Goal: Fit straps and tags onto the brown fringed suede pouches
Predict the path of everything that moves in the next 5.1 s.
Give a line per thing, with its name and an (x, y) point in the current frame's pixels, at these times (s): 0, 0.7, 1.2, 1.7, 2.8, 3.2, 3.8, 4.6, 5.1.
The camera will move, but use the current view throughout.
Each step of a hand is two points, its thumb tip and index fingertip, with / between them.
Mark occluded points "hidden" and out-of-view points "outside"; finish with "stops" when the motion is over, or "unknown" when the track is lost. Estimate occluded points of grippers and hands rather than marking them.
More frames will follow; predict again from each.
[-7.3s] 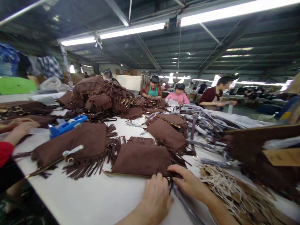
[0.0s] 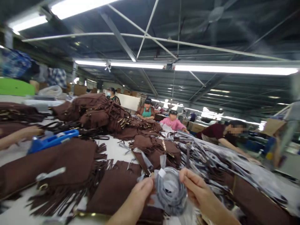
brown fringed suede pouch: (115, 191) (115, 191) (115, 191) (115, 191) (127, 191) (136, 201) (138, 199) (135, 202) (130, 193)
coiled plastic-wrapped strap: (169, 189) outside outside outside outside outside outside outside outside
left hand: (154, 181)/(160, 184) (145, 198)/(144, 211) (147, 203)/(152, 195) (160, 193)/(162, 200) (118, 208)/(118, 215) (126, 188)/(122, 197) (115, 206)/(116, 205) (101, 199)/(109, 198) (136, 201)/(143, 193)
right hand: (182, 175)/(183, 184) (159, 198)/(156, 206) (167, 200)/(164, 213) (165, 203)/(164, 214) outside outside (119, 223)/(111, 222) outside/(135, 218) outside/(148, 208)

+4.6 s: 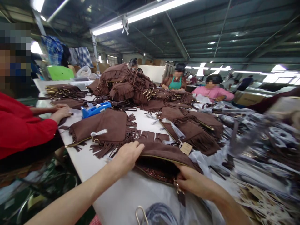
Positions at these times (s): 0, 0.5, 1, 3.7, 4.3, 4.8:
brown fringed suede pouch: (163, 159) (158, 153) (162, 155) (159, 153) (158, 151) (160, 150)
coiled plastic-wrapped strap: (159, 216) (170, 220) (174, 220) (180, 217) (178, 204) (179, 202)
left hand: (136, 154)/(143, 154) (167, 160)/(174, 156) (173, 168)/(188, 167) (178, 161)/(188, 163) (180, 156)/(181, 159) (186, 162)/(181, 159)
right hand: (179, 183)/(168, 172) (192, 188)/(179, 167) (196, 187)/(183, 172) (184, 168)/(181, 170) (186, 165)/(184, 160) (187, 156)/(184, 158)

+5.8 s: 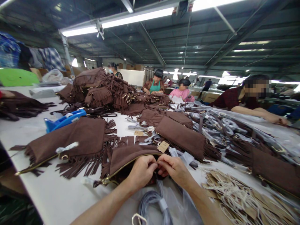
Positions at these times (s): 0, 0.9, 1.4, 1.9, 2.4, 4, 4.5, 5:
brown fringed suede pouch: (133, 157) (135, 158) (135, 158) (144, 160) (148, 163) (136, 159) (146, 160) (146, 162)
coiled plastic-wrapped strap: (154, 207) (156, 207) (154, 207) (155, 211) (138, 187) (132, 179) stops
left hand: (156, 166)/(156, 171) (155, 166)/(158, 170) (154, 165)/(158, 169) (121, 174)/(129, 173) (123, 173)/(137, 164) unknown
right hand: (158, 162)/(159, 168) (162, 165)/(163, 172) (161, 163)/(159, 170) outside/(159, 219) (150, 205)/(149, 180) unknown

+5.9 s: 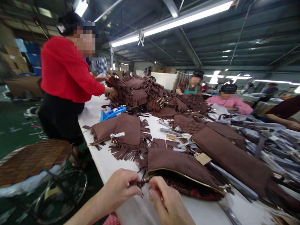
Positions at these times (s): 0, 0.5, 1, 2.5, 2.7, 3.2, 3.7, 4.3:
brown fringed suede pouch: (180, 170) (181, 172) (179, 171) (156, 134) (127, 108) (118, 114) stops
brown fringed suede pouch: (232, 159) (232, 159) (232, 159) (232, 159) (232, 159) (232, 159) (226, 146) (191, 124)
small clear plastic wrapper: hidden (156, 217) (171, 212) hidden hidden hidden hidden hidden
left hand: (138, 188)/(138, 192) (140, 193)/(143, 199) (150, 195)/(148, 205) (152, 118)/(149, 121) (129, 106)/(129, 107) (183, 157)/(185, 161) (178, 153)/(185, 153) (184, 142)/(187, 136)
right hand: (153, 189)/(149, 191) (150, 197)/(147, 201) (153, 195)/(152, 197) (268, 202)/(261, 204) (257, 200)/(255, 205) (240, 173)/(234, 171) (235, 135)/(233, 136) (217, 126)/(207, 118)

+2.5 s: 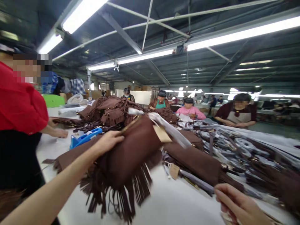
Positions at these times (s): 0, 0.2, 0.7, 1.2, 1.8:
brown fringed suede pouch: (133, 152) (102, 130) (92, 138) stops
brown fringed suede pouch: (195, 161) (195, 161) (195, 161) (187, 151) (150, 139)
left hand: (122, 138)/(120, 141) (101, 129)/(101, 129) (157, 171)/(160, 175) (153, 167)/(159, 166) (142, 157)/(146, 151)
right hand: (214, 193)/(213, 197) (208, 194)/(209, 200) (198, 173)/(195, 172) (190, 140)/(190, 142) (169, 137)/(162, 131)

